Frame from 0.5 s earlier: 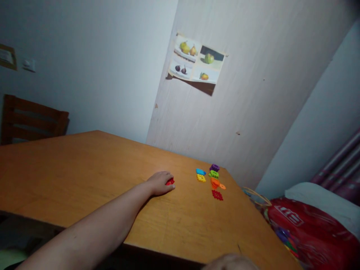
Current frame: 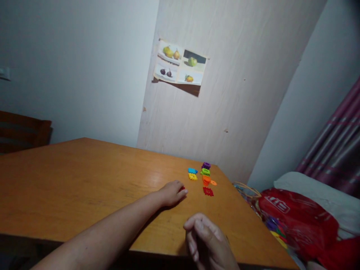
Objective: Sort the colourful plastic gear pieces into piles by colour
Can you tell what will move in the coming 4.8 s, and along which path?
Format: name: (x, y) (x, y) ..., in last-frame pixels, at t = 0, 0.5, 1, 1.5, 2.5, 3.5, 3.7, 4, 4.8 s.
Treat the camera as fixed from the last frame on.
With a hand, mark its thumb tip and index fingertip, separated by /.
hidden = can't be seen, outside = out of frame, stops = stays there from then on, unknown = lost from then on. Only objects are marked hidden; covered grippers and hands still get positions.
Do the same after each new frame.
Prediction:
pile of red plastic gears: (165, 189) (172, 196) stops
red square plastic frame: (156, 178) (156, 178) (179, 189) (181, 190) (186, 186) (208, 189) stops
left hand: (186, 192)/(183, 193) (173, 177)/(171, 181) (179, 190)/(177, 189) (178, 190)/(177, 190) (182, 189)/(185, 189) (174, 181)/(174, 183) (172, 181)/(173, 183) (169, 180)/(171, 180) (167, 187)/(170, 187)
right hand: (198, 221)/(186, 231) (190, 193)/(190, 198) (180, 190)/(184, 192) (184, 187)/(186, 187) (190, 193)/(187, 186) (212, 197)/(209, 190) (212, 198)/(209, 190) (210, 194)/(208, 188) (183, 202)/(181, 198)

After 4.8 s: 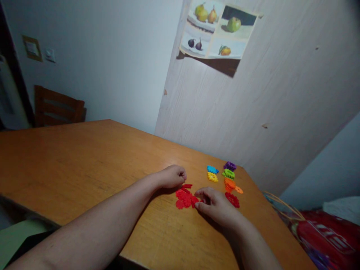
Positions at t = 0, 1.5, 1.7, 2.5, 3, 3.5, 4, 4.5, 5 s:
red plastic gear disc: (195, 201) (219, 196) stops
small red connector bar: (202, 200) (202, 200) (202, 200) (214, 193) (221, 189) hidden hidden hidden (221, 190)
small red connector bar: (188, 185) (188, 185) (188, 185) (188, 185) (188, 185) (190, 185) (194, 182) (202, 184) (238, 190)
left hand: (181, 182)/(184, 183) (182, 183)/(183, 184) (182, 183)/(183, 184) (184, 184)/(184, 184) (187, 185)/(186, 186) (187, 187)/(186, 188) (193, 185)/(192, 185) (194, 188)/(196, 184) (189, 185)/(193, 186)
right hand: (198, 205)/(196, 198) (221, 195)/(221, 195) (220, 198)/(219, 197) unknown

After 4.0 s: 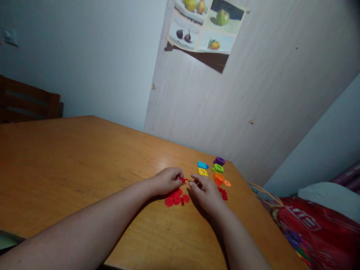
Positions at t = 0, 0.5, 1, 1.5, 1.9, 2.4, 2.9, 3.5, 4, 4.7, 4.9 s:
small red connector bar: (183, 179) (191, 180) (226, 184) hidden hidden hidden hidden hidden hidden hidden hidden
small red connector bar: hidden hidden (184, 182) (187, 183) (191, 187) (225, 192) hidden hidden hidden hidden hidden
left hand: (182, 183)/(182, 182) (184, 185)/(186, 181) (179, 182)/(183, 183) (182, 183)/(186, 184) (189, 186)/(190, 181) (181, 174)/(181, 173) (177, 176)/(178, 174) (172, 186)/(173, 187) (177, 179)/(177, 180) stops
right hand: (191, 184)/(190, 178) (194, 183)/(190, 186) (225, 188)/(226, 191) (219, 183)/(219, 186) (196, 188)/(197, 194) (228, 198)/(230, 199) (194, 192)/(194, 194) (182, 189)/(180, 187) unknown

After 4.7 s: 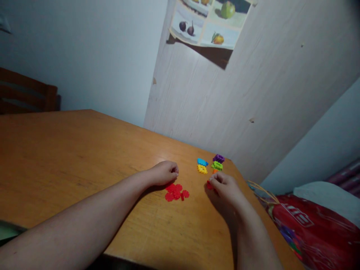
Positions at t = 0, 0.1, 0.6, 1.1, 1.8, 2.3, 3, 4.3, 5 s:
small red connector bar: (182, 197) (182, 197) (185, 196) (224, 184) hidden hidden hidden hidden hidden
red plastic gear disc: (186, 194) (186, 194) (186, 194) (186, 194) (186, 194) (187, 193) hidden hidden (208, 182)
right hand: (210, 182)/(211, 186) (194, 189)/(196, 193) (189, 198)/(189, 200) (226, 184)/(228, 187) (220, 183)/(222, 186) (187, 197)/(188, 195) unknown

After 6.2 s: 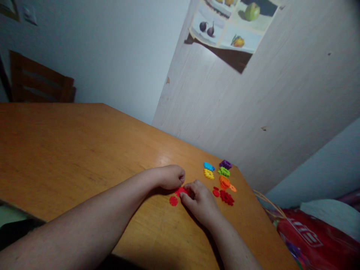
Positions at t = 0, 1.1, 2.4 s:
left hand: (177, 187)/(181, 188) (187, 178)/(186, 180) (181, 187)/(185, 187)
right hand: (183, 195)/(183, 193) (221, 191)/(221, 191) (192, 197)/(191, 193)

